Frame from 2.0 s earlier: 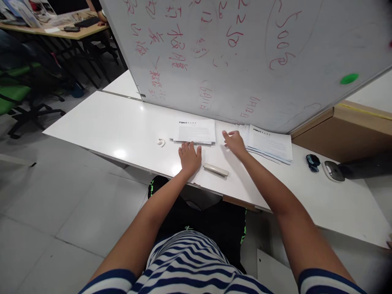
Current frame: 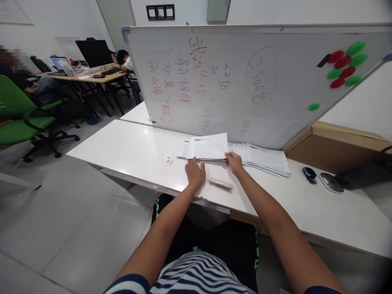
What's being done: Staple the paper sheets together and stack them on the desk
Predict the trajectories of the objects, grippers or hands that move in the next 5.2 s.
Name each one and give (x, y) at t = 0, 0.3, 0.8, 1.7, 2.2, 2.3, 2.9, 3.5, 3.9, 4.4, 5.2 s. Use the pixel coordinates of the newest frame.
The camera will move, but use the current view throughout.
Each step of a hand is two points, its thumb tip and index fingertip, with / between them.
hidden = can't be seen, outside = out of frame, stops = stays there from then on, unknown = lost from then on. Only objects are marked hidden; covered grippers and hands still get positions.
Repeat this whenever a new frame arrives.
set of printed PONY sheets: (209, 146) (211, 149) (210, 150) (207, 150) (212, 151) (214, 150) (221, 158) (227, 170) (229, 170) (233, 170) (235, 185)
left hand: (202, 163)/(196, 157) (199, 162)/(192, 156) (198, 162)/(195, 158) (198, 162)/(199, 161) (194, 161)/(187, 156) (194, 161)/(188, 157) (195, 168)/(194, 172) (195, 173)/(194, 181) (196, 178)/(197, 185) (199, 181)/(197, 189) (202, 189)/(204, 189)
right hand: (224, 152)/(225, 155) (227, 154)/(228, 156) (227, 156)/(227, 157) (224, 155)/(224, 154) (228, 156)/(228, 157) (232, 155)/(231, 156) (244, 171)/(242, 169) (250, 183)/(248, 177) (253, 183)/(251, 177) (257, 183)/(255, 177) (248, 188)/(247, 179)

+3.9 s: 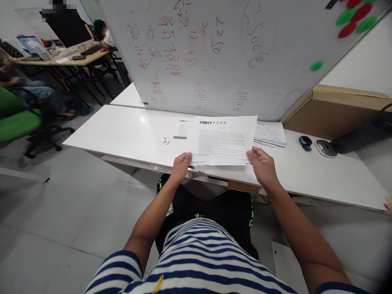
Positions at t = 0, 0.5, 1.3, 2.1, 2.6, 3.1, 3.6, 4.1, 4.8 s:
set of printed PONY sheets: (222, 140) (226, 139) (229, 153) (213, 160) (219, 156) (219, 158) (217, 161) (223, 160) (218, 161)
left hand: (191, 152)/(193, 160) (194, 154)/(193, 163) (198, 162)/(200, 162) (200, 162)/(200, 159) (205, 160)/(205, 161) (205, 160)/(205, 160) (204, 160)/(202, 153) (205, 161)/(206, 156) (207, 159)/(207, 159)
right hand: (247, 151)/(245, 147) (251, 151)/(248, 146) (241, 157)/(242, 149) (221, 168)/(222, 167) (225, 162)/(227, 159) (226, 163)/(228, 160) (227, 165)/(229, 162) (232, 165)/(234, 163) (227, 164)/(228, 161)

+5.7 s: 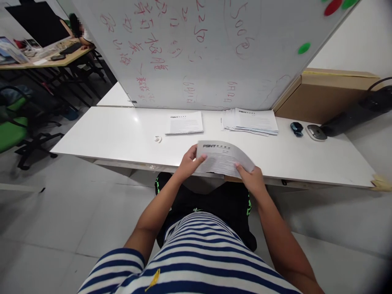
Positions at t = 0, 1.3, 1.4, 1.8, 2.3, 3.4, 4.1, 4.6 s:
set of printed PONY sheets: (222, 159) (243, 173) stops
left hand: (204, 152)/(204, 145) (223, 141)/(217, 134) (223, 142)/(217, 134) (222, 142)/(217, 136) (223, 144)/(217, 137) (225, 146)/(218, 140) (225, 146)/(218, 139) (222, 143)/(217, 139)
right hand: (235, 164)/(237, 163) (249, 177)/(249, 173) (249, 177)/(249, 173) (249, 178)/(250, 175) stops

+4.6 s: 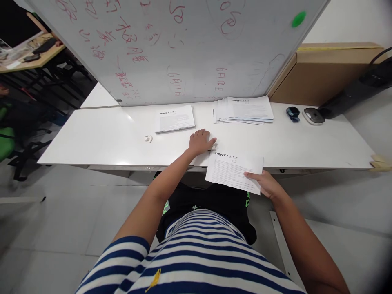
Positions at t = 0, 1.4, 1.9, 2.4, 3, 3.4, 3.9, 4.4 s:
set of printed PONY sheets: (235, 171) hidden hidden hidden (246, 110) stops
left hand: (215, 138)/(210, 134) (194, 131)/(196, 131) (193, 139)/(193, 131) stops

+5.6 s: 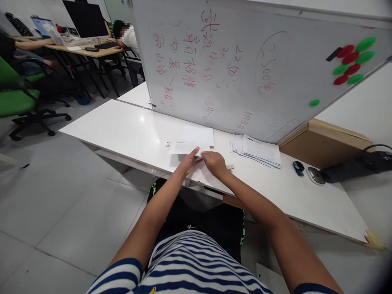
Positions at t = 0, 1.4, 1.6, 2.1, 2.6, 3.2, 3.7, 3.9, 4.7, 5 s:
printed PONY sheet: (191, 141) (186, 169) (186, 169) (185, 170) (190, 169) stops
left hand: (198, 147)/(201, 149) (189, 175)/(199, 177) (189, 177)/(198, 180) (189, 182)/(196, 186) (199, 189)/(204, 205) (202, 146)/(202, 144) stops
right hand: (205, 157)/(201, 156) (210, 148)/(206, 149) (206, 148)/(204, 139) (209, 147)/(205, 144) (209, 147)/(205, 145) (217, 150)/(213, 143) (213, 152)/(213, 147) (213, 151)/(213, 149) stops

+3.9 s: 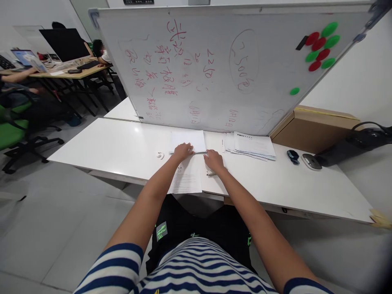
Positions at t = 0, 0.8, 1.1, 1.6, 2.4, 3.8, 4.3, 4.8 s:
blank white sheet: (189, 140) (189, 140) (189, 140) (189, 140) (189, 140) (192, 143) (190, 144) (177, 165)
left hand: (194, 152)/(192, 150) (194, 152)/(191, 151) (192, 150)/(191, 150) (172, 154)/(175, 151) (174, 156)/(176, 151) (175, 157)/(174, 150) (174, 158)/(175, 151) (148, 149)/(163, 154)
right hand: (206, 155)/(206, 152) (208, 152)/(206, 153) (207, 152)/(206, 153) (206, 152)/(206, 153) (197, 148)/(198, 140) (180, 152)/(183, 145) (185, 142)/(185, 141) (182, 173)/(180, 164)

